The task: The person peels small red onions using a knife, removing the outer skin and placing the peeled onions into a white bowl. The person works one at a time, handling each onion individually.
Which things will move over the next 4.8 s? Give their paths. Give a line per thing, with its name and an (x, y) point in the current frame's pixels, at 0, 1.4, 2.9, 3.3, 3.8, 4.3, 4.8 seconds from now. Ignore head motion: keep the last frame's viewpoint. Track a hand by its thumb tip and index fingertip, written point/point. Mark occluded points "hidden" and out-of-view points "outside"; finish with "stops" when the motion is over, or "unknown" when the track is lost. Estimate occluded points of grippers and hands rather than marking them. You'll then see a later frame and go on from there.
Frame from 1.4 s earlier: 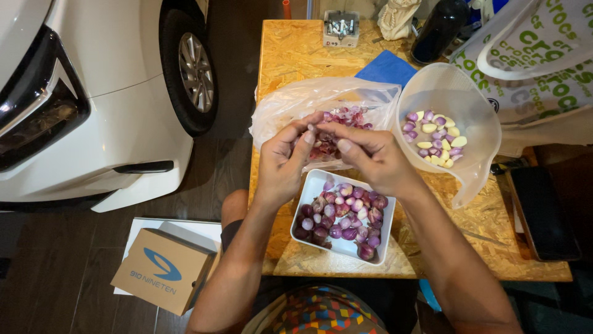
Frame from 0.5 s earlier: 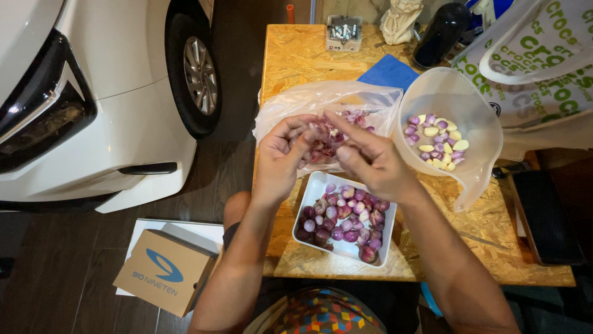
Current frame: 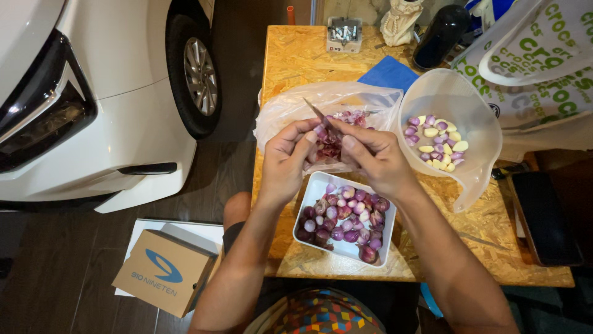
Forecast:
kitchen knife with wooden handle: (329, 125) (340, 125) (331, 132) (327, 134) (329, 122) (328, 120) (340, 114)
small red onion: (320, 131) (315, 136) (309, 128) (309, 127) (313, 126) (313, 124) (304, 128)
left hand: (314, 135)/(322, 125) (313, 144)/(319, 125) (307, 137)/(307, 123) (312, 136)/(305, 122) (310, 137)/(306, 123) (307, 132)/(308, 115) (301, 128)/(307, 113)
right hand: (344, 141)/(330, 122) (356, 136)/(340, 125) (333, 149)/(325, 114) (331, 146)/(316, 121) (344, 136)/(326, 116) (341, 136)/(325, 114) (350, 126)/(336, 107)

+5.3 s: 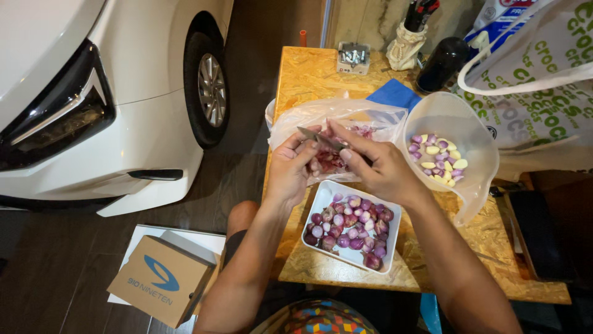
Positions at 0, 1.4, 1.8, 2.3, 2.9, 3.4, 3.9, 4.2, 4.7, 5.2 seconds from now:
kitchen knife with wooden handle: (331, 144) (328, 142) (328, 139) (335, 134) (337, 138) (359, 128) (365, 112) (367, 107) (373, 108) (312, 141)
small red onion: (315, 135) (320, 137) (323, 140) (326, 138) (324, 139) (349, 178) hidden hidden hidden hidden
left hand: (316, 142)/(319, 129) (315, 144)/(317, 138) (321, 145)/(319, 133) (322, 142)/(320, 136) (324, 145)/(324, 127) (348, 185)/(354, 174) (354, 169)/(358, 154) (351, 165)/(356, 156) (354, 165)/(359, 158) (329, 145)/(346, 148)
right hand: (344, 157)/(334, 124) (340, 155)/(329, 128) (341, 149)/(332, 131) (350, 145)/(334, 134) (352, 144)/(332, 134) (360, 142)/(350, 130) (364, 127)/(373, 119) (374, 122)/(374, 115) (372, 120)/(383, 113) (336, 172)/(352, 103)

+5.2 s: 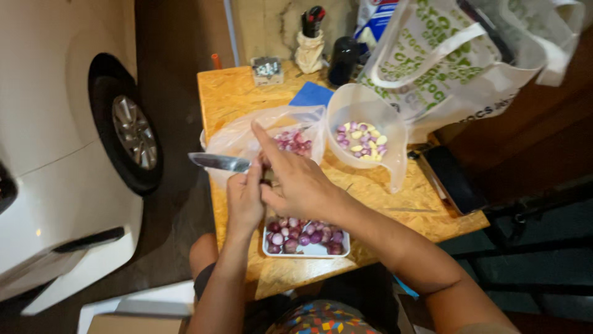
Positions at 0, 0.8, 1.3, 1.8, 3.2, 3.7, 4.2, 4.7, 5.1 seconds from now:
kitchen knife with wooden handle: (236, 164) (244, 171) (247, 173) (252, 175) (244, 172) (239, 171) stops
blue cloth: (311, 96) (311, 96) (305, 98) (325, 30) (441, 170) (586, 240) (432, 168) (442, 177) (463, 191)
left hand: (256, 164)/(273, 164) (259, 166)/(277, 165) (265, 170)/(284, 169) (272, 172)/(289, 171) (263, 166)/(278, 165) (257, 164)/(274, 163) stops
right hand: (265, 187)/(260, 122) (350, 79)/(349, 73) (317, 94)/(322, 98) (345, 44)/(347, 43) (463, 157)/(466, 153) outside (446, 166)/(461, 150) (487, 222)/(490, 221) (516, 201)/(513, 185)

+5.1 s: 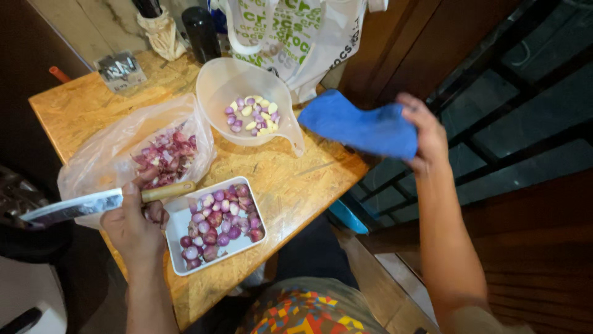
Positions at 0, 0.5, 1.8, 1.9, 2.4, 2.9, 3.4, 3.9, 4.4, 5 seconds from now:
kitchen knife with wooden handle: (109, 200) (113, 182) (145, 162) (149, 155) (155, 144) (153, 145) (121, 176) (120, 175) (116, 178) (124, 170)
blue cloth: (359, 125) (349, 138) stops
small red onion: hidden hidden hidden (134, 181) (126, 180) (110, 175) (109, 172) (106, 171) (111, 172) (119, 171)
left hand: (129, 185)/(153, 177) (153, 168)/(168, 193) (148, 186)/(118, 155) (145, 185)/(115, 156) (131, 185)/(121, 170) (115, 185)/(108, 169) (117, 184)/(107, 169) (93, 183)/(106, 164) (97, 186)/(113, 170) (108, 179)/(116, 166)
right hand: (403, 116)/(397, 103) (372, 163)/(380, 143) (144, 181)/(135, 177) (143, 173)/(136, 171) (151, 161)/(149, 151) (149, 159)/(126, 145) (144, 181)/(115, 162) (141, 181)/(111, 163) (144, 180)/(110, 162) (130, 174)/(109, 165)

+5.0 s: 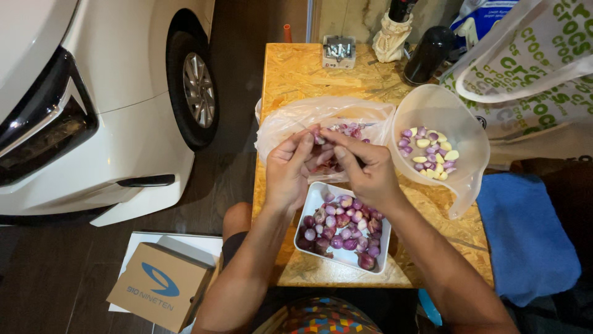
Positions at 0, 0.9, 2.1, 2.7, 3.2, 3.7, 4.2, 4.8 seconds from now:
kitchen knife with wooden handle: (332, 144) (352, 126) (339, 130) (350, 120) (347, 123) (354, 114) (362, 109) (355, 124)
small red onion: (318, 136) (312, 139) (320, 141) (315, 136) (314, 136) (329, 142) (316, 136) (319, 140)
left hand: (308, 138)/(317, 131) (310, 144)/(311, 130) (322, 148)/(320, 132) (311, 141)/(319, 129) (315, 140)/(318, 128) (322, 145)/(327, 132) (314, 145)/(315, 127) (317, 150)/(316, 132)
right hand: (335, 150)/(325, 132) (342, 140)/(337, 133) (330, 143)/(327, 137) (341, 134)/(340, 136) (340, 136)/(342, 138) (345, 131)/(342, 135) (352, 126)/(352, 131) (344, 134)/(349, 133)

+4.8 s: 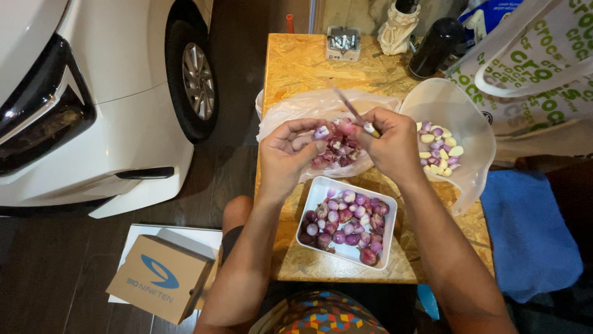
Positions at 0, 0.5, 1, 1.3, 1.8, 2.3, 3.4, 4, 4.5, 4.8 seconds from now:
kitchen knife with wooden handle: (358, 117) (349, 122) (324, 138) (325, 136) (325, 137) (328, 128) (348, 117) (325, 138) (322, 135) (334, 125)
left hand: (319, 143)/(318, 125) (309, 131)/(316, 116) (307, 131)/(314, 117) (313, 139)/(316, 117) (316, 139)/(318, 120) (317, 140)/(321, 123) stops
right hand: (347, 127)/(352, 126) (342, 129)/(349, 127) (339, 148)/(331, 115) (339, 149)/(329, 122) (341, 151)/(332, 122) (345, 142)/(334, 122) (348, 132)/(355, 126) (340, 150)/(327, 123) (340, 147)/(330, 123) (353, 136)/(338, 127)

